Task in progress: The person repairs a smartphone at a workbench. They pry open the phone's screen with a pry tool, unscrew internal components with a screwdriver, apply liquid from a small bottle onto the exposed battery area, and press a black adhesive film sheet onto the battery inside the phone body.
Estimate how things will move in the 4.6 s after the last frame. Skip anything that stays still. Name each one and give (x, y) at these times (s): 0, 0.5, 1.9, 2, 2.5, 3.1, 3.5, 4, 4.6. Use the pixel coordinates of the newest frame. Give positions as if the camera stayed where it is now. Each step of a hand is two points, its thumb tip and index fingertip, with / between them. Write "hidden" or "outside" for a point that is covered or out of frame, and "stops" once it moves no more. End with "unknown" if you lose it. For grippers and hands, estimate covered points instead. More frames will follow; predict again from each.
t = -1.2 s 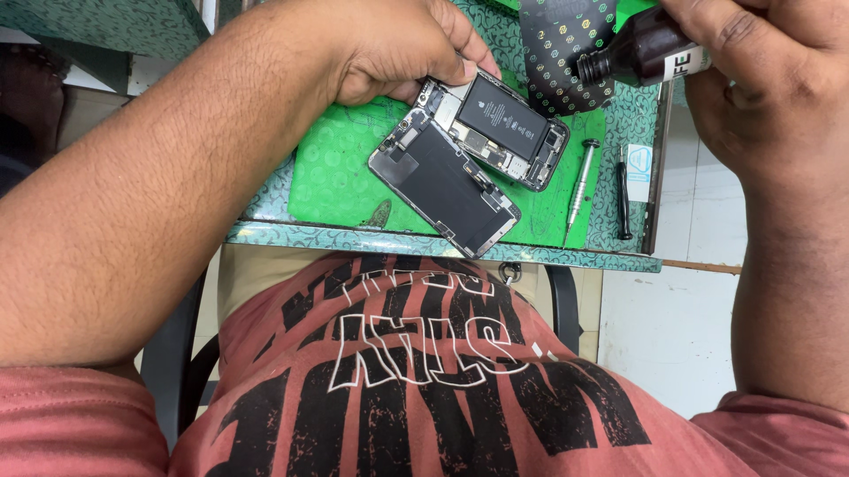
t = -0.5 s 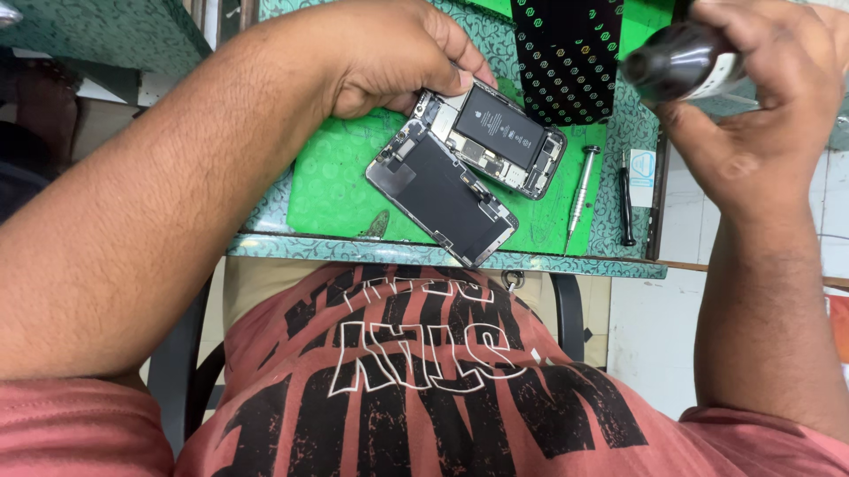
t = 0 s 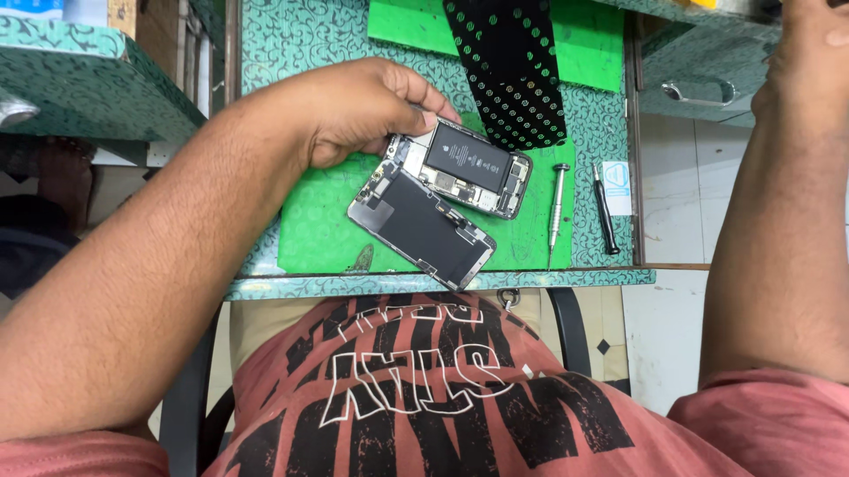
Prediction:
opened smartphone with attached screen: (444, 196) (442, 199) (470, 191) (470, 192) (461, 198) (449, 197) (448, 196) stops
black patterned film sheet: (508, 69) (508, 69) (530, 84) (530, 94) (533, 82) (527, 68) (528, 72) (532, 84) (522, 92)
left hand: (439, 128)/(465, 126) (433, 129)/(457, 126) (477, 122)/(492, 109) (478, 122)/(493, 109) (477, 134)/(490, 109) (455, 134)/(472, 119) (450, 133)/(466, 119) stops

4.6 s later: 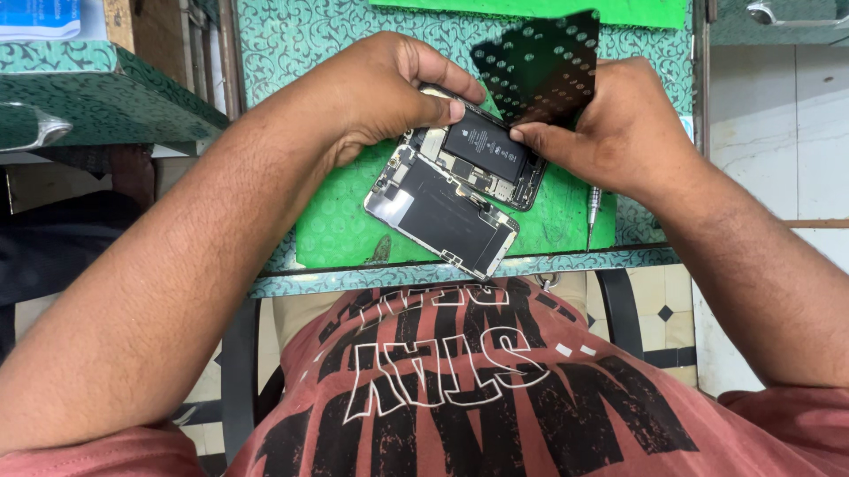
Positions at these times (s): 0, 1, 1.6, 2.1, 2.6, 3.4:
black patterned film sheet: (539, 69) (556, 83) (573, 70) (553, 71) (543, 96) (530, 100)
right hand: (521, 139)/(527, 116) (528, 137)/(531, 113) (538, 148)/(546, 128) (539, 147)/(549, 124) (525, 144)/(531, 121) (508, 141)/(510, 125)

